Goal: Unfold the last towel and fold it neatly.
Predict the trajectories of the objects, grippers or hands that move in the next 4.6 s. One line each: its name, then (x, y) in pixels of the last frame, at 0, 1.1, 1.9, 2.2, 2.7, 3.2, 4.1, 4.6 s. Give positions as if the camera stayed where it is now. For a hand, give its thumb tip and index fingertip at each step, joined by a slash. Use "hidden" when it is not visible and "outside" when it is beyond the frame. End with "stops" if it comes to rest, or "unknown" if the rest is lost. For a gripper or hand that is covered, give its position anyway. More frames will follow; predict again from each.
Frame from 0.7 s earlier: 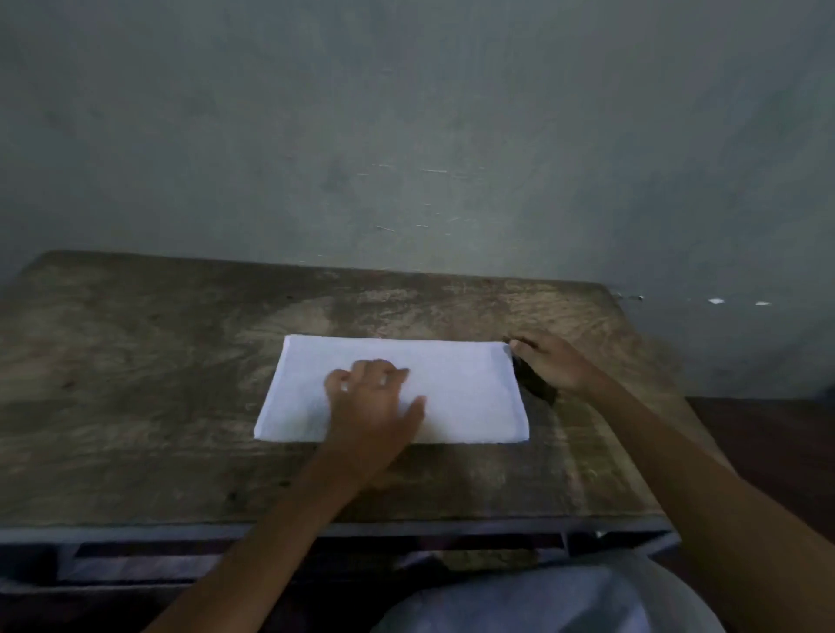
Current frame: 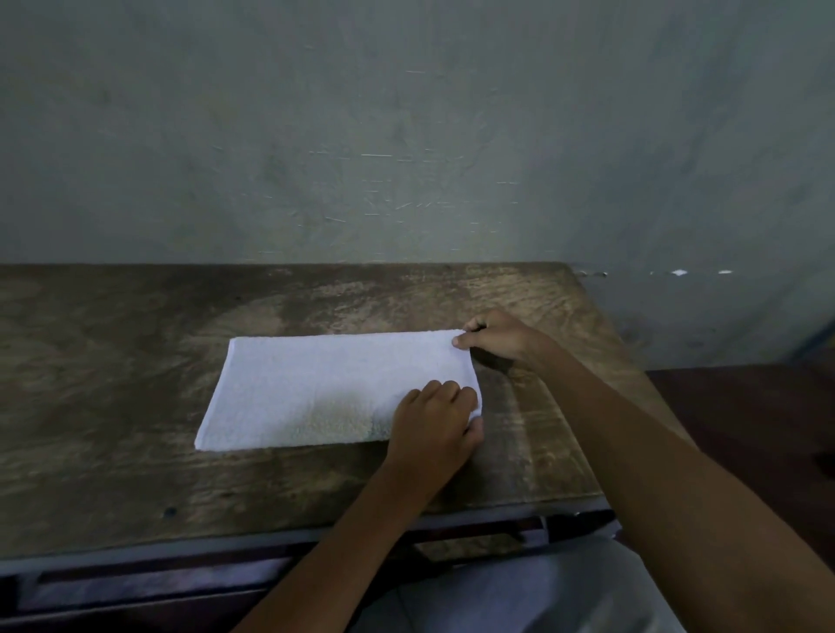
white towel with checkered stripe: (342, 389) (281, 375) (268, 395) (268, 408) (237, 416) (244, 416) (221, 436) (242, 420)
left hand: (478, 413)/(469, 419) (244, 388)/(220, 379) (175, 424)/(172, 436) (135, 397)/(139, 409) (231, 503)/(237, 473) (233, 502)/(241, 497) (153, 461)/(160, 466) (283, 405)/(288, 353)
right hand: (454, 342)/(463, 345) (300, 302)/(276, 293) (224, 339)/(233, 339) (265, 336)/(288, 337) (202, 418)/(205, 376) (211, 408)/(205, 373) (310, 368)/(301, 361) (316, 429)/(313, 414)

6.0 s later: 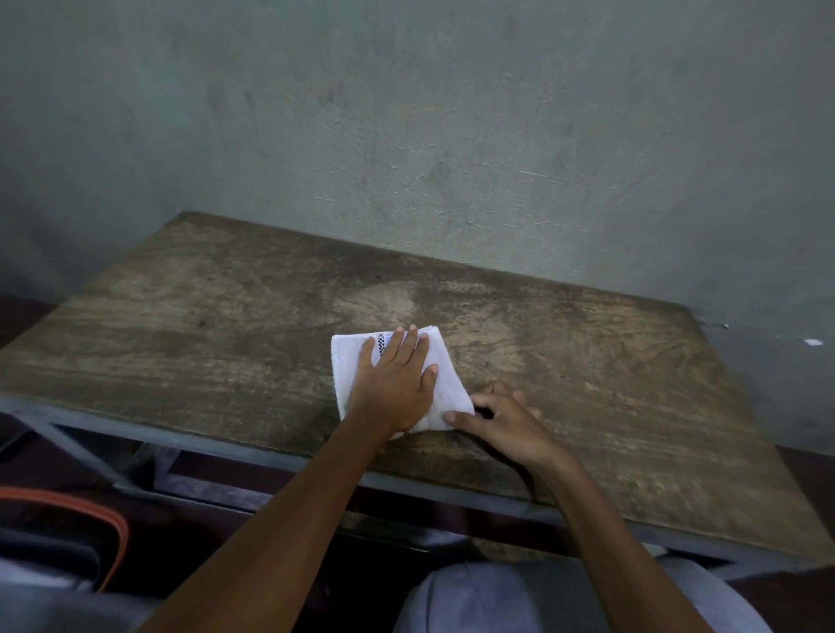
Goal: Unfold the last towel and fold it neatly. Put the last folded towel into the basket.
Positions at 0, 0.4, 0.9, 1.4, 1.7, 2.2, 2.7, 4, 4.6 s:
white towel with checkered stripe: (398, 381) (394, 382) (387, 379) (397, 388) (379, 381) outside outside outside outside
left hand: (431, 363)/(421, 327) (420, 363)/(413, 336) (358, 378)/(330, 335) (359, 371)/(333, 340) (338, 359)/(313, 340) outside outside outside outside
right hand: (444, 410)/(450, 420) (452, 404)/(478, 418) (404, 361)/(427, 326) (428, 363)/(433, 369) (419, 336)/(420, 350) (93, 328)/(117, 336) outside outside outside

